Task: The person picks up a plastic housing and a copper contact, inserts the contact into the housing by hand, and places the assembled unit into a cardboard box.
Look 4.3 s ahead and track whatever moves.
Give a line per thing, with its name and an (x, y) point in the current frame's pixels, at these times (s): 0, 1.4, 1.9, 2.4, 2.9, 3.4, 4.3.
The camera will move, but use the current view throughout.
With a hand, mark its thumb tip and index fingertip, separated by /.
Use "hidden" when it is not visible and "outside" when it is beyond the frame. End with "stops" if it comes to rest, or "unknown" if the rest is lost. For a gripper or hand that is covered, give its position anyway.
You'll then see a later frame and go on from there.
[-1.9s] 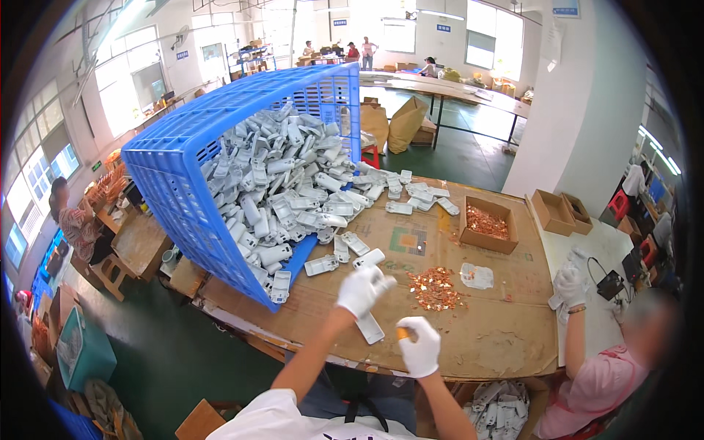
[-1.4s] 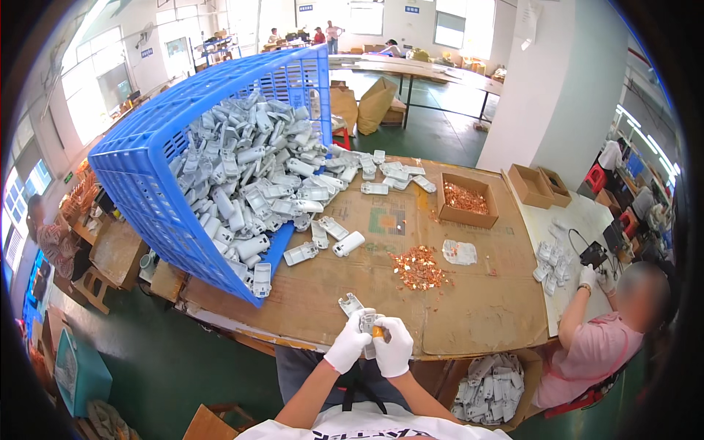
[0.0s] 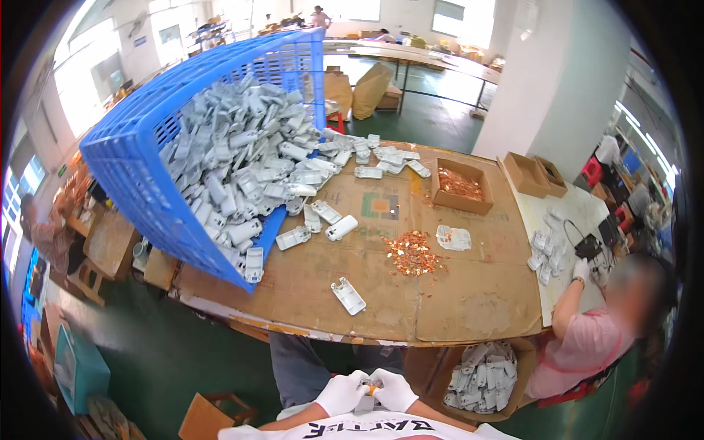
white plastic housing: (365, 396) (382, 369) (525, 255) stops
white plastic housing: (293, 238) (293, 238) (302, 232) (290, 251) (310, 253) (365, 302) (383, 325)
left hand: (369, 387)/(366, 379) (372, 359)/(375, 354) (320, 251)/(313, 229) (303, 252)/(302, 254) (318, 257)/(309, 239) (361, 290)/(360, 277) (386, 336)/(379, 310)
right hand: (369, 390)/(371, 383) (379, 378)/(385, 354) (513, 263)/(528, 250) (437, 244)/(437, 244) (443, 249)/(438, 243) (390, 301)/(387, 292) (391, 332)/(389, 322)

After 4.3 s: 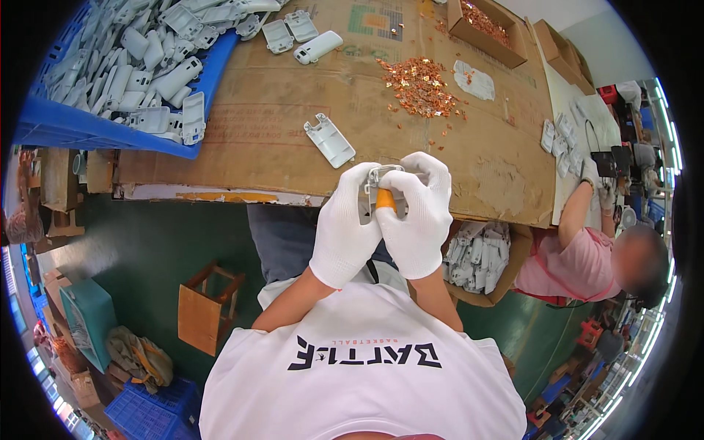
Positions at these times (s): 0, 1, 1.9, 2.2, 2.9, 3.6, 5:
white plastic housing: (380, 189) (363, 262) (382, 236) (526, 123) (540, 115) stops
white plastic housing: (318, 47) (318, 47) (318, 47) (323, 41) (311, 75) (303, 92) (366, 260)
left hand: (383, 204)/(372, 164) (353, 263)/(359, 247) (356, 231)/(358, 211) (328, 52)/(321, 33) (301, 88)/(303, 74) (303, 88)/(287, 71) (356, 259)/(360, 249)
right hand: (390, 197)/(390, 185) (366, 270)/(362, 256) (396, 223)/(395, 215) (527, 118)/(535, 111) (463, 87)/(463, 82) (468, 92)/(469, 90) (370, 272)/(366, 254)

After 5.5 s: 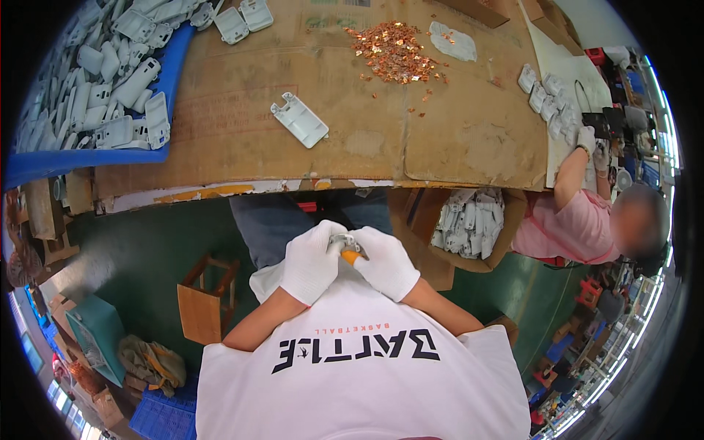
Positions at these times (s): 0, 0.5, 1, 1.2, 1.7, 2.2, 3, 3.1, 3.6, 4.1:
white plastic housing: (348, 244) (502, 107) (519, 96) stops
white plastic housing: (256, 12) (256, 12) (255, 32) (255, 60) (272, 75) (307, 104) (340, 231) (341, 233) (341, 222) (348, 238)
left hand: (337, 240)/(340, 232) (293, 62)/(285, 39) (285, 59)/(277, 50) (282, 89)/(274, 66) (281, 66)/(264, 61) (307, 108)/(298, 77) (333, 236)/(335, 210) (332, 242)/(338, 216) (333, 228)/(332, 205) (336, 242)/(336, 225)
right hand: (348, 254)/(347, 241) (513, 108)/(518, 99) (371, 74)/(375, 66) (363, 75)/(369, 70) (365, 80)/(363, 75) (313, 116)/(310, 102) (338, 227)/(331, 212) (339, 229)/(332, 216) (327, 218)/(323, 211) (335, 234)/(336, 227)

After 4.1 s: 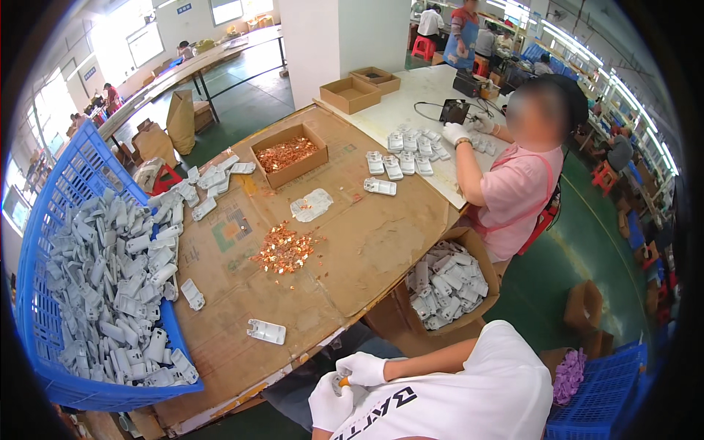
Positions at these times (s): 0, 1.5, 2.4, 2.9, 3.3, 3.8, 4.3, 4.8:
white plastic housing: (343, 379) (351, 397) (316, 297) (383, 164) (371, 167) hidden hidden hidden
white plastic housing: (192, 294) (192, 294) (192, 294) (192, 294) (217, 308) (220, 310) (233, 279) (222, 271)
left hand: (345, 386)/(337, 376) (350, 388)/(347, 383) (326, 310)/(315, 298) (218, 299)/(202, 287) (212, 308)/(205, 305) (219, 309)/(199, 310) (233, 278)/(221, 262) (225, 269)/(216, 254)
right hand: (344, 382)/(342, 377) (361, 389)/(355, 382) (343, 326)/(329, 302) (381, 177)/(379, 165) (332, 256)/(324, 255) (341, 250)/(333, 249) (341, 239)/(334, 234) (343, 238)/(335, 235)

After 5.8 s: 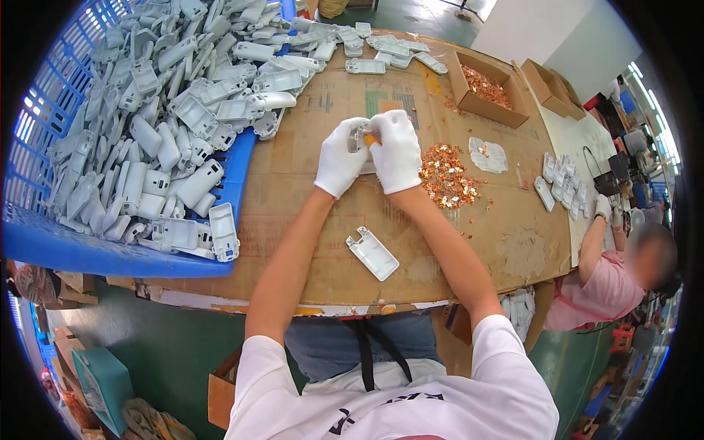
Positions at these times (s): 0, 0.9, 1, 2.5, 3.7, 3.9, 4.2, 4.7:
white plastic housing: (363, 143) (414, 211) (416, 211) (446, 233) (444, 243) (434, 244) (439, 238) (485, 222)
left hand: (366, 141)/(366, 121) (403, 187)/(399, 171) (405, 188)/(402, 172) (440, 233)/(441, 200) (441, 244)/(438, 214) (431, 244)/(425, 211) (441, 252)/(424, 208) (380, 249)/(378, 197)
right hand: (378, 135)/(377, 129) (410, 220)/(416, 187) (412, 219)/(418, 189) (442, 229)/(451, 206) (436, 246)/(436, 228) (434, 253)/(435, 231) (424, 269)/(439, 228) (479, 235)/(486, 228)

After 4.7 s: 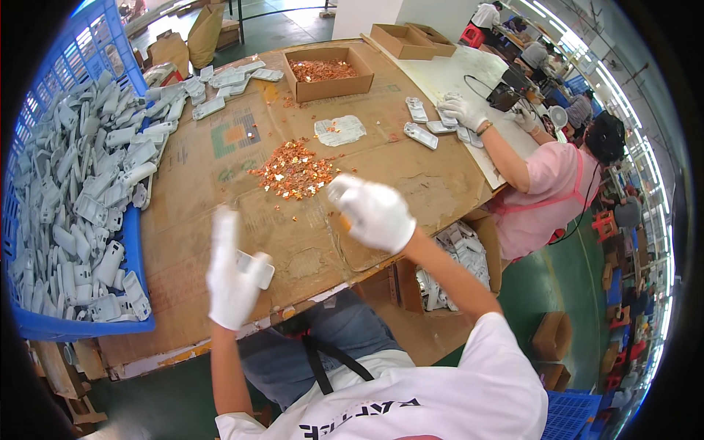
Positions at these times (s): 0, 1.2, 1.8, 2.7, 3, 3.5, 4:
white plastic housing: (342, 192) (440, 127) hidden hidden hidden hidden hidden
white plastic housing: hidden (173, 206) (200, 181) (187, 167) (207, 172) (205, 167) (204, 163)
left hand: (252, 262)/(229, 218) (209, 187)/(210, 173) (197, 162)/(190, 153) (184, 152)/(189, 158) (187, 155)/(190, 149) (208, 163)/(203, 142) (204, 168)/(202, 145)
right hand: (349, 208)/(348, 198) (334, 132)/(337, 126) (346, 132)/(344, 125) (203, 190)/(194, 182) (205, 166)/(202, 160) (208, 157)/(205, 151) (205, 163)/(210, 151)

